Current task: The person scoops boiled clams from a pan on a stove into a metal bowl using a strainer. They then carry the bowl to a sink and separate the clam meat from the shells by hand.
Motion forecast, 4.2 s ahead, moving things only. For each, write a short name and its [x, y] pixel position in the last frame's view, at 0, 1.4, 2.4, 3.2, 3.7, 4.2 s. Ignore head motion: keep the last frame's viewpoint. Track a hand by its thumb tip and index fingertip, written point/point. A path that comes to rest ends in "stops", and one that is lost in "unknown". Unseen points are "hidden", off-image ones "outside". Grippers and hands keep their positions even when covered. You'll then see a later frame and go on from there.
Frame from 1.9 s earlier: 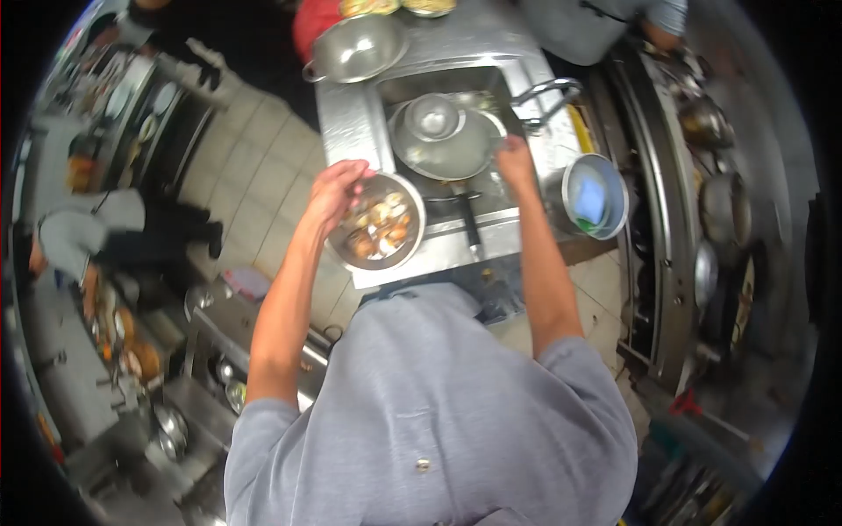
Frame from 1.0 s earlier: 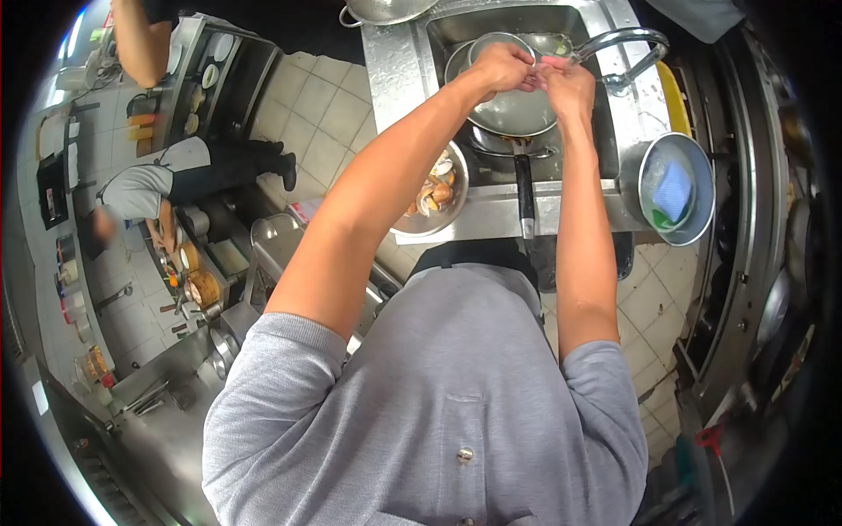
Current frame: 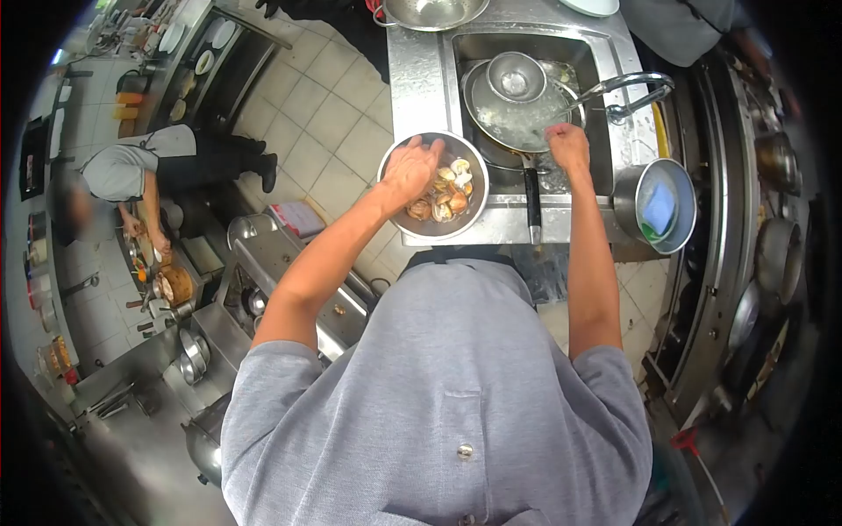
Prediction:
boiled clam: hidden [417, 161] [435, 165] [560, 100] [574, 122] [514, 148]
left hand: [432, 167]/[434, 147] [396, 167]/[397, 158] [416, 170]/[421, 159] [454, 131]/[449, 138] [551, 104]/[544, 94] [481, 83]/[471, 74]
right hand: [549, 129]/[551, 131] [423, 172]/[428, 156] [449, 166]/[442, 162] [565, 94]/[569, 95] [580, 114]/[583, 112] [522, 143]/[525, 138]

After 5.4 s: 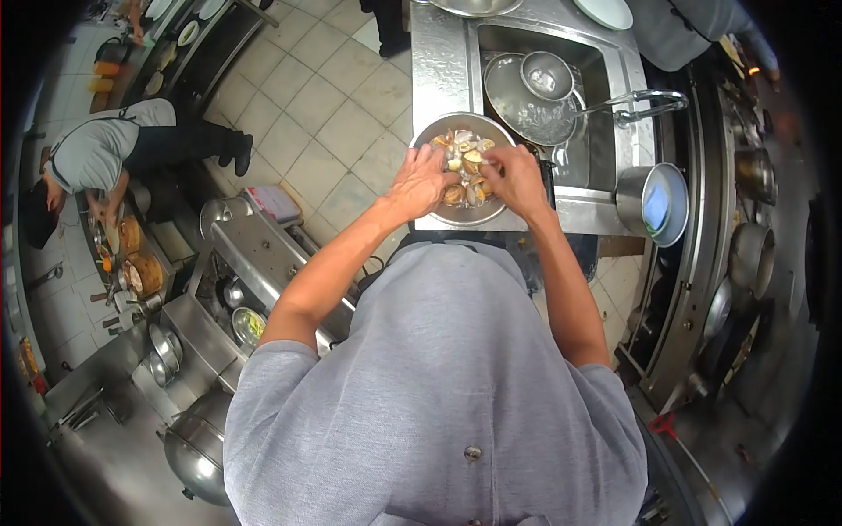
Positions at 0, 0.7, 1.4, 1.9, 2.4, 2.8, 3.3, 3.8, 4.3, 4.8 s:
boiled clam: hidden [485, 165] [479, 158] [528, 152] [562, 159] [573, 141] [583, 125] [576, 147] [516, 142] hidden
left hand: [444, 187]/[453, 179] [457, 197]/[463, 183] [471, 158]/[474, 150] [523, 153]/[525, 147] [560, 156]/[554, 148] [566, 138]/[557, 131] [565, 123]/[554, 111] [427, 130]/[422, 119] [439, 192]/[445, 185] [443, 190]/[439, 157]
right hand: [495, 167]/[494, 160] [497, 163]/[498, 160] [486, 168]/[483, 154] [530, 164]/[530, 150] [560, 167]/[564, 151] [579, 145]/[580, 140] [574, 123]/[571, 114] [582, 143]/[580, 140] [514, 144]/[517, 131] [451, 177]/[463, 176]

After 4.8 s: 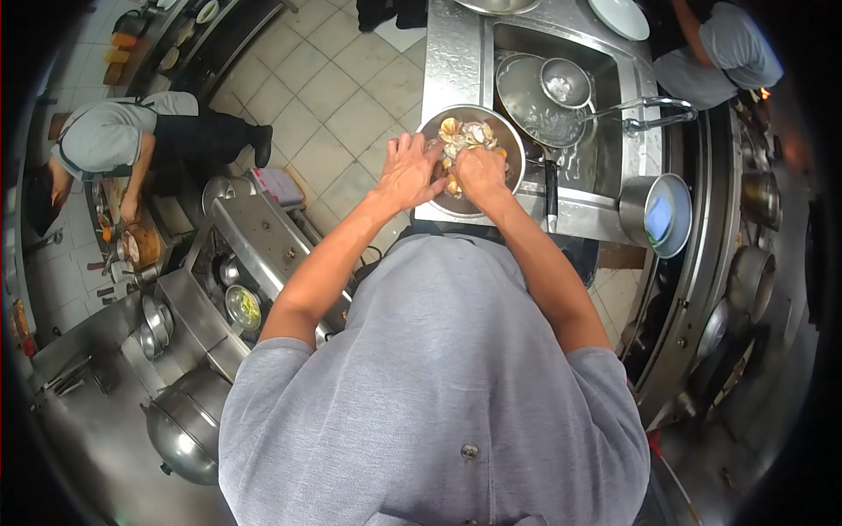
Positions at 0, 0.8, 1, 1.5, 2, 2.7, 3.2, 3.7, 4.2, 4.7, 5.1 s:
boiled clam: hidden hidden hidden [472, 154] [467, 162] [464, 167] [475, 159] [476, 135] [477, 130] [557, 107] [592, 110]
left hand: [443, 180]/[442, 147] [453, 189]/[458, 179] [456, 192]/[459, 181] [468, 184]/[464, 169] [460, 166]/[462, 160] [468, 173]/[460, 167] [464, 163]/[459, 154] [467, 133]/[462, 131] [465, 131]/[469, 126] [484, 125]/[479, 117] [461, 132]/[460, 130]
right hand: [453, 169]/[465, 168] [491, 169]/[486, 156] [492, 176]/[488, 163] [476, 168]/[472, 157] [469, 174]/[466, 158] [466, 183]/[468, 165] [481, 165]/[475, 157] [488, 142]/[480, 132] [495, 132]/[483, 126] [561, 100]/[562, 99] [591, 107]/[595, 105]

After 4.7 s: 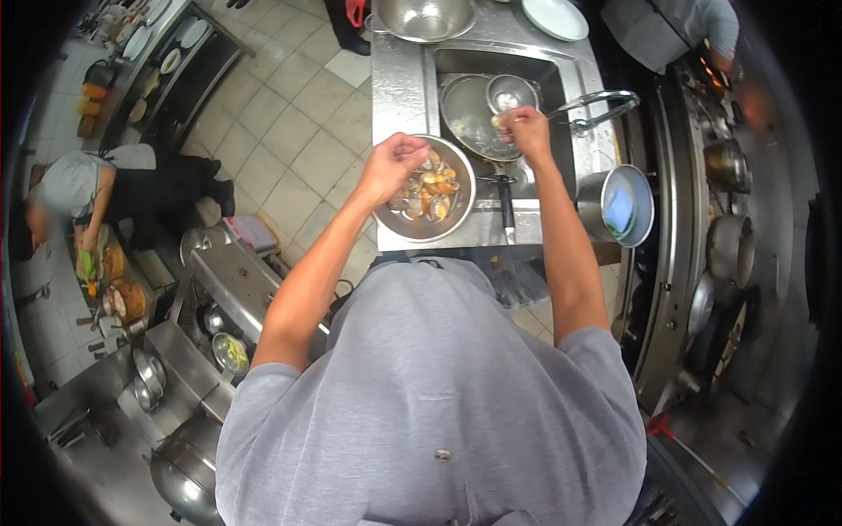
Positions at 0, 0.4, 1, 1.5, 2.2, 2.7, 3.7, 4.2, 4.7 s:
metal bowl of clams: [422, 188] [422, 188] [422, 188] [422, 188] [422, 188] [422, 188] [422, 188] [421, 187] [438, 175]
boiled clam: [500, 122] [537, 119] [519, 118] [512, 122] [523, 131] [552, 122] hidden hidden hidden
left hand: [428, 153]/[423, 146] [407, 163]/[407, 161] [416, 165]/[416, 161] [514, 125]/[509, 126] [498, 130]/[491, 130] [552, 118]/[541, 113] [422, 194]/[425, 178] [426, 209]/[433, 202] [420, 202]/[425, 188]
right hand: [503, 115]/[504, 114] [535, 116]/[538, 113] [520, 116]/[526, 114] [518, 120]/[524, 122] [525, 130]/[532, 133] [550, 125]/[556, 124] [461, 202]/[464, 196] [448, 216]/[441, 208] [461, 207]/[453, 197]

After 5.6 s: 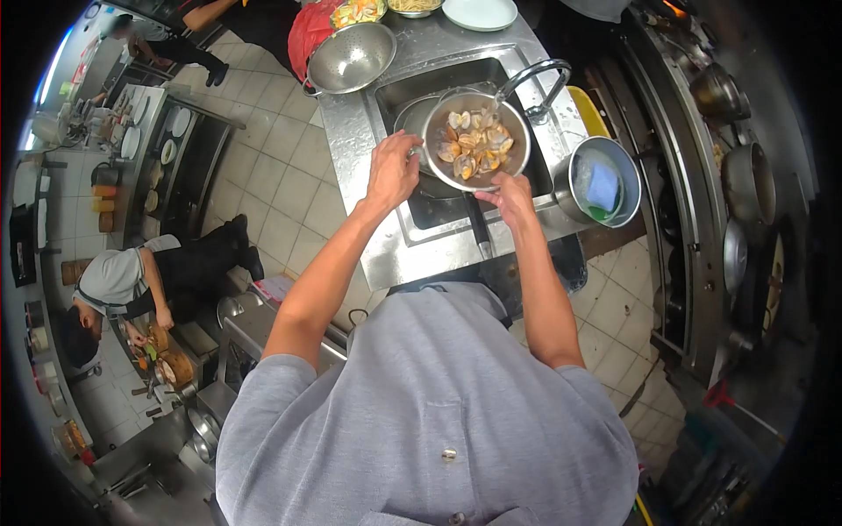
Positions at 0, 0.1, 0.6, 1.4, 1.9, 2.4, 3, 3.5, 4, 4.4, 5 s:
metal bowl of clams: [476, 139] [479, 137] [479, 144] [448, 126] [437, 84] [474, 139] [469, 138] [455, 127] [427, 80] [422, 66] [397, 185]
left hand: [414, 157]/[421, 141] [412, 157]/[418, 142] [452, 144]/[452, 133] [481, 136]/[455, 108] [496, 97]/[445, 74] [485, 153]/[485, 126] [426, 109]/[429, 94] [481, 150]/[451, 107] [481, 106]/[429, 75] [475, 91]/[424, 60] [365, 223]/[357, 207]
right hand: [494, 176]/[487, 171] [494, 173]/[487, 168] [493, 179]/[488, 171] [466, 154]/[484, 147] [440, 113]/[466, 69] [492, 169]/[489, 159] [486, 169]/[480, 162] [472, 144]/[484, 136] [426, 110]/[454, 69] [427, 103]/[442, 49] [456, 169]/[447, 178]

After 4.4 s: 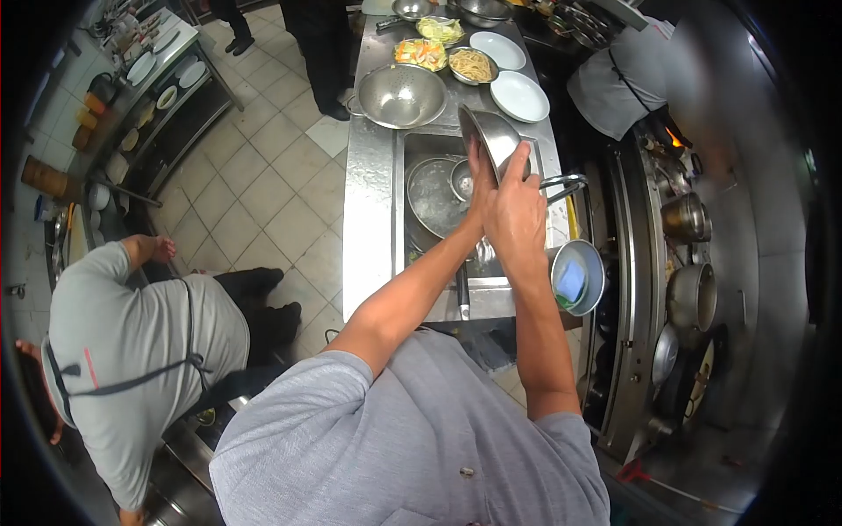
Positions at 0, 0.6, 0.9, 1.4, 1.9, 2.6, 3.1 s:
metal bowl of clams: [493, 145] [415, 234] [379, 269] [307, 279] [247, 270] [198, 221] [179, 175]
left hand: [519, 181]/[488, 137] [377, 259]/[370, 240] [360, 295]/[343, 267] [293, 309]/[280, 286] [234, 301]/[225, 283] [190, 235]/[186, 236] [175, 191]/[174, 199]
right hand: [502, 184]/[531, 147] [476, 239]/[461, 243] [515, 187]/[514, 190] [532, 180]/[540, 185] [452, 206]/[455, 203] [211, 236]/[172, 229] [180, 184]/[163, 189]

